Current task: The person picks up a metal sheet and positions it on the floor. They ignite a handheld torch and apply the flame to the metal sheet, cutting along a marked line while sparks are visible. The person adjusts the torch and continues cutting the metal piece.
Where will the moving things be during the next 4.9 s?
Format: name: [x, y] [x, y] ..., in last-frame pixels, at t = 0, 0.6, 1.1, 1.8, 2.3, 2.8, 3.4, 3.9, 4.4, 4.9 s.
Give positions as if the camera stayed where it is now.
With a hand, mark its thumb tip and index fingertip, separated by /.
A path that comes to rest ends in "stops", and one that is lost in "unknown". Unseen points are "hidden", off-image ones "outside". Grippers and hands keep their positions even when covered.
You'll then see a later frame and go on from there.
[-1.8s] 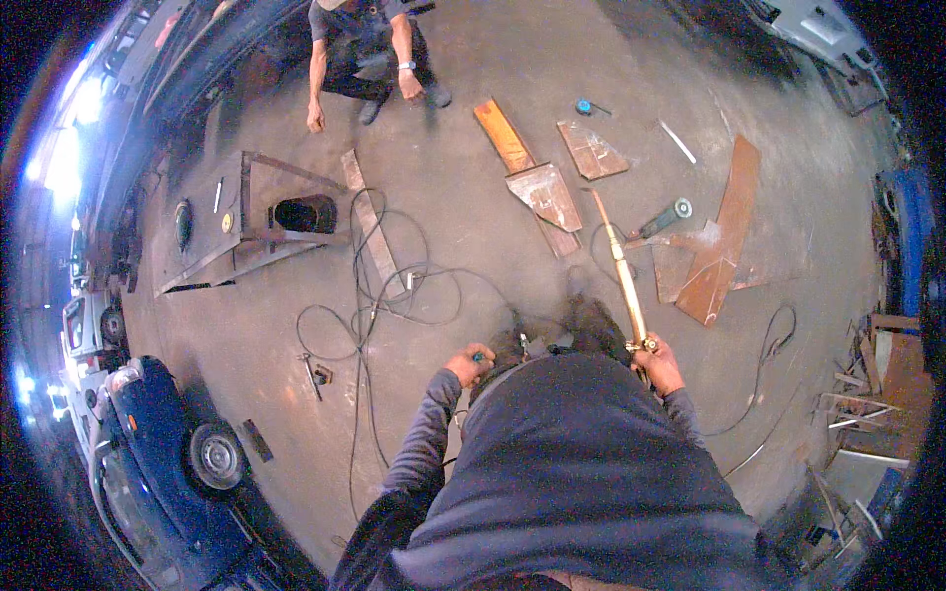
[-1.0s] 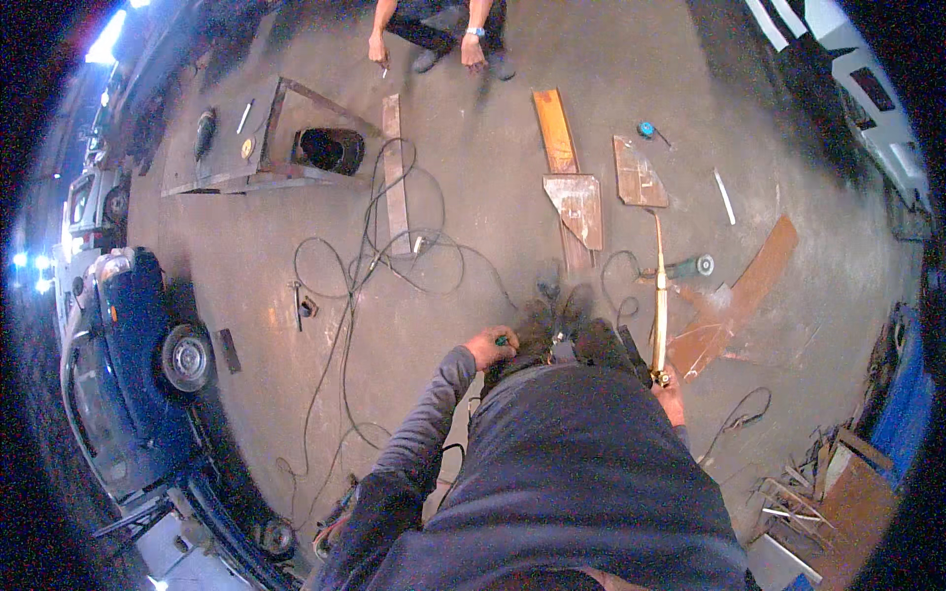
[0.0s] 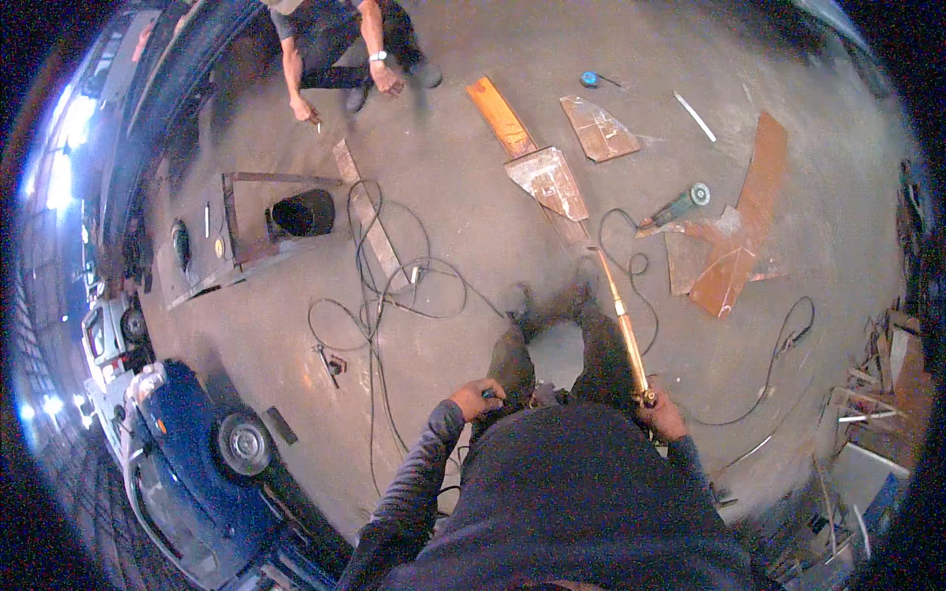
brass gas cutting torch: [625, 328] [622, 331] [647, 337] [600, 200] [603, 190] [622, 217] [627, 223] [612, 225] stops
small green lighter: [488, 393] [486, 412] [502, 408] [515, 299] [580, 222] [610, 255] [604, 251] [566, 194] [557, 139] hidden
left hand: [498, 407]/[499, 399] [501, 419]/[500, 412] [514, 420]/[513, 413] [525, 302]/[525, 298] [590, 224]/[593, 217] [613, 263]/[622, 255] [611, 255]/[617, 247] [568, 192]/[573, 185] [566, 144]/[564, 134] [566, 201]/[564, 189]
right hand: [638, 410]/[638, 395] [642, 414]/[640, 398] [647, 409]/[647, 401] [607, 257]/[613, 236] [615, 223]/[609, 217] [624, 263]/[628, 252] [616, 261]/[623, 254] [602, 265]/[612, 254] stops

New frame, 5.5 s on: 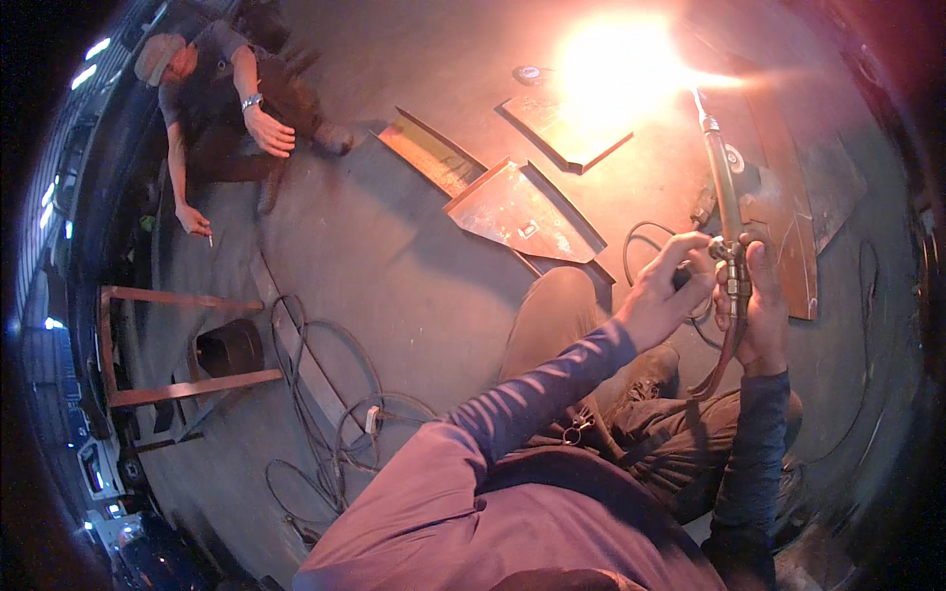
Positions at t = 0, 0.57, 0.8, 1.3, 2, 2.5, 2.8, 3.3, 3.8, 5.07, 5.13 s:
brass gas cutting torch: [720, 170] [720, 171] [724, 166] [730, 168] [732, 164] [730, 163] [730, 164] [730, 162] [733, 162] [706, 170] [695, 171]
small green lighter: hidden hidden hidden hidden [708, 254] [704, 253] [705, 252] [702, 254] [702, 253] [661, 267] [655, 267]
left hand: [707, 283]/[704, 247] [728, 266]/[730, 248] [729, 264]/[735, 247] [729, 264]/[739, 242] [736, 264]/[737, 240] [736, 260]/[735, 239] [736, 262]/[734, 242] [730, 263]/[735, 242] [729, 261]/[733, 242] [687, 271]/[687, 257] [683, 268]/[684, 255]
right hand: [761, 243]/[740, 241] [764, 251]/[743, 245] [762, 250]/[745, 241] [765, 249]/[749, 243] [769, 248]/[750, 241] [768, 247]/[748, 241] [768, 246]/[748, 239] [770, 247]/[750, 240] [772, 247]/[751, 238] [742, 283]/[746, 242] [741, 287]/[744, 244]

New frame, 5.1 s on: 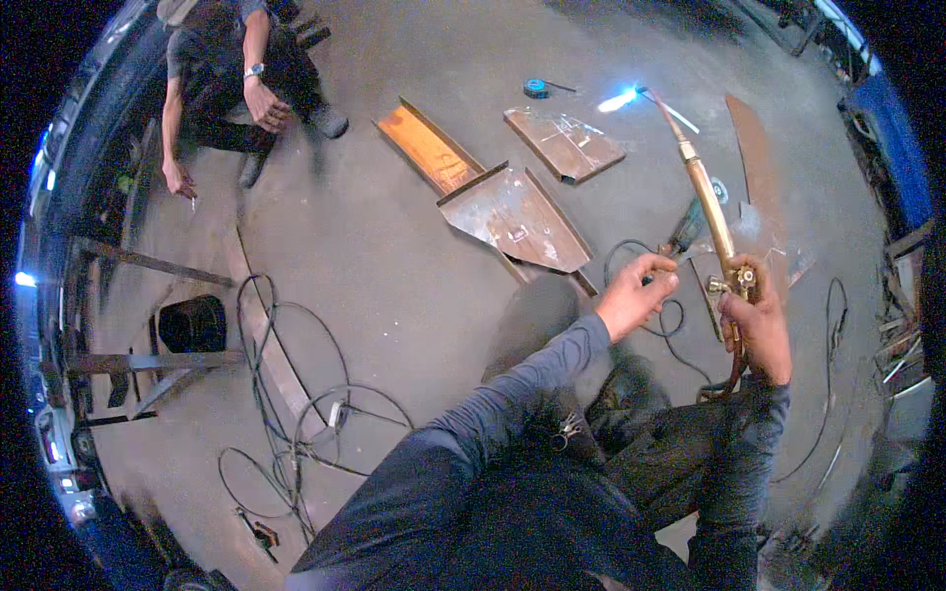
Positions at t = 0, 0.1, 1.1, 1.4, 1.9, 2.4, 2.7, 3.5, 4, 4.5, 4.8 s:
brass gas cutting torch: [705, 194] [695, 193] [653, 212] [639, 234] [619, 231] [609, 240] [603, 244] stops
small green lighter: [649, 278] [643, 277] [622, 250] [617, 264] [601, 265] [594, 272] stops
left hand: [675, 283]/[674, 272] [671, 280]/[671, 269] [634, 197]/[641, 208] [621, 220]/[629, 230] [600, 219]/[611, 233] [590, 227]/[598, 240] [585, 229]/[589, 241] stops
right hand: [727, 297]/[733, 261] [726, 300]/[731, 263] [732, 304]/[717, 272] [713, 306]/[698, 282] [694, 282]/[693, 258] [674, 274]/[675, 258] [667, 275]/[666, 257] [660, 273]/[660, 257] [665, 275]/[663, 257] stops

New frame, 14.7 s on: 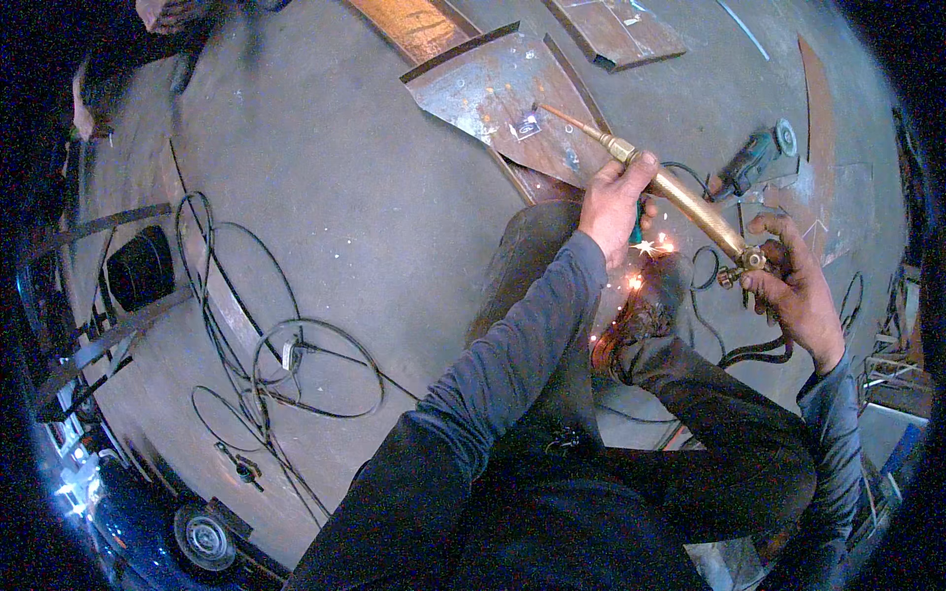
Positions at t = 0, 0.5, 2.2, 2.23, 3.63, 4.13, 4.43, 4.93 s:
brass gas cutting torch: [670, 185] [702, 161] [770, 178] [756, 176] [669, 182] stops
left hand: [648, 155]/[652, 177] [661, 165]/[666, 176] [702, 198]/[700, 194] [701, 193]/[700, 190] [644, 151]/[650, 170] stops
right hand: [753, 276]/[756, 240] [788, 255]/[781, 228] [822, 314]/[832, 271] [816, 314]/[826, 271] [757, 267]/[771, 246] stops

